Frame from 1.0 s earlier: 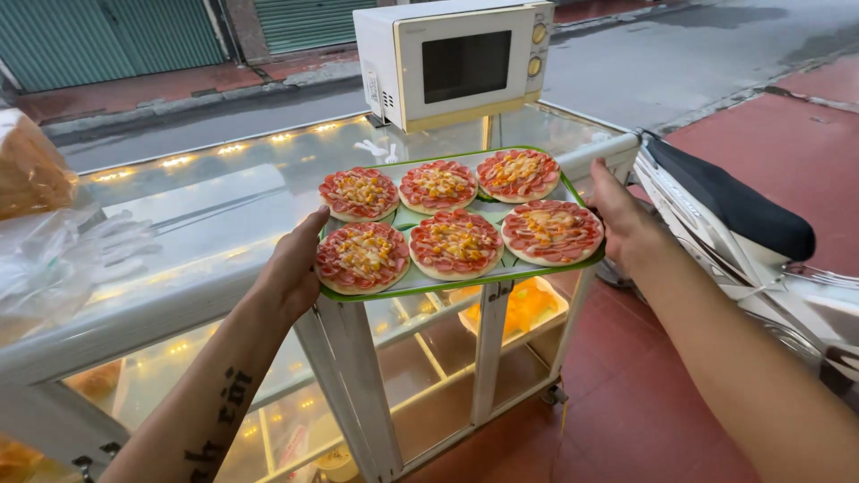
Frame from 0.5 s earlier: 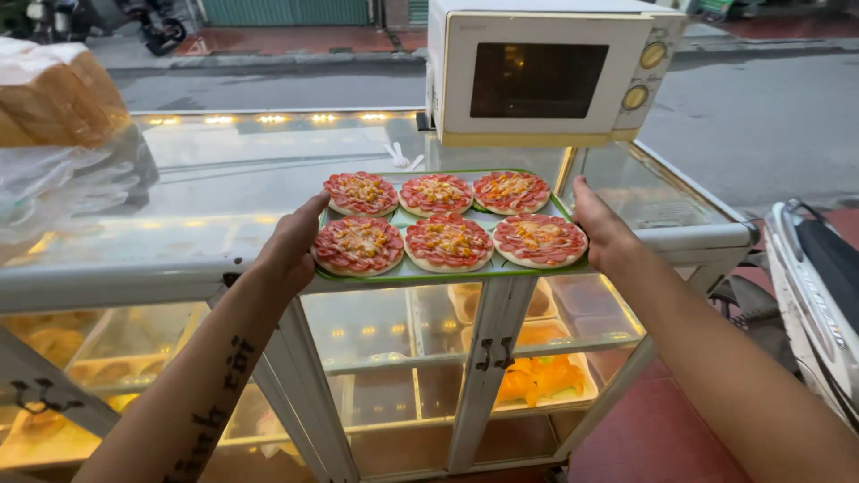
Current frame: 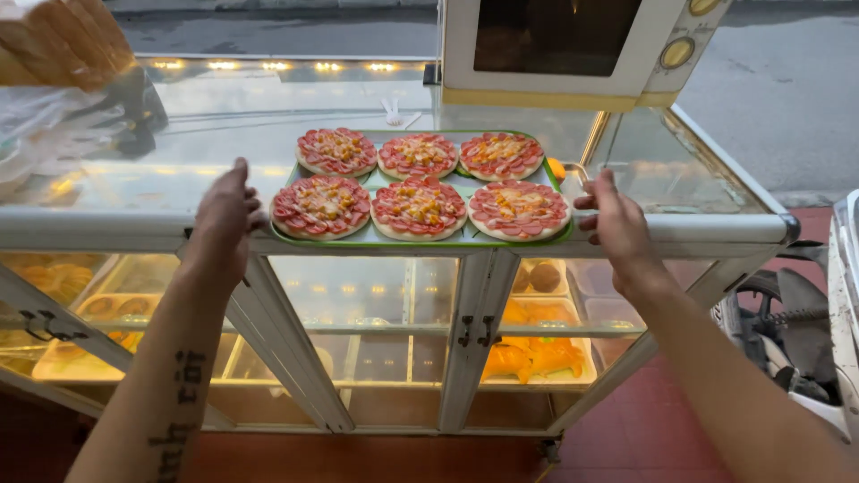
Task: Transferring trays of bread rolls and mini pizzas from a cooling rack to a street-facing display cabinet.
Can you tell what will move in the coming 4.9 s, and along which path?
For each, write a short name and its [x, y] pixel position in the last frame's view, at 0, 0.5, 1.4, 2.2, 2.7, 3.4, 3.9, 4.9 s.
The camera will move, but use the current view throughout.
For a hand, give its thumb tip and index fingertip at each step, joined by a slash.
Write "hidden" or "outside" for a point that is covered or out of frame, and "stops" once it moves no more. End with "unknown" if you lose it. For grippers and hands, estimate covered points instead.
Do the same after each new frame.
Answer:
green tray of six mini pizzas: [420, 188] [420, 188] [420, 188] [420, 188] [420, 188] [404, 251] outside [383, 373]
white-framed glass cabinet door: [376, 342] [377, 350] [342, 410] [160, 416] [121, 414] stops
white-framed glass cabinet door: [570, 342] [590, 348] [620, 380] [646, 482] stops
left hand: [256, 171]/[273, 195] [475, 338]/[473, 334] [397, 479]/[403, 479] [89, 412]/[0, 434] [397, 234]/[410, 231] [333, 286]/[353, 273] outside [351, 422]/[354, 408]
right hand: [605, 178]/[574, 201] [495, 335]/[492, 344] [580, 429]/[582, 425] [502, 392]/[501, 369] [608, 358]/[599, 344] [600, 355]/[594, 346] [568, 470]/[539, 477] [492, 421]/[471, 423]

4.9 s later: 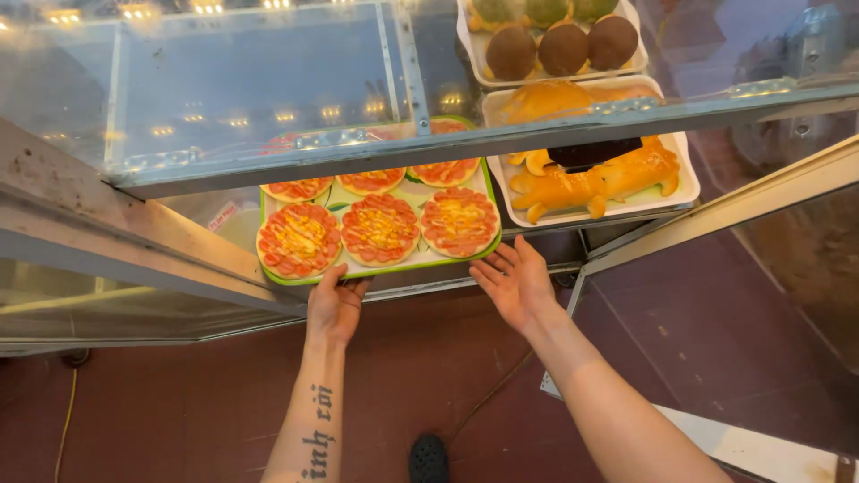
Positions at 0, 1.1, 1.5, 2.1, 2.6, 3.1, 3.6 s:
green tray of six mini pizzas: [377, 203] [382, 179] stops
white-framed glass cabinet door: [121, 279] [121, 279] [121, 279] [99, 213] [136, 260] [317, 251] [372, 191]
white-framed glass cabinet door: [725, 309] [725, 309] [725, 309] [725, 309] [802, 240] [793, 249] [724, 193]
left hand: [342, 267]/[342, 250] [371, 265]/[376, 282] [224, 235]/[219, 223] outside outside [327, 201]/[233, 189] outside
right hand: [522, 238]/[490, 243] [496, 250]/[479, 258] [389, 223]/[382, 242] [465, 98]/[442, 66] [803, 80]/outside outside [677, 79]/outside

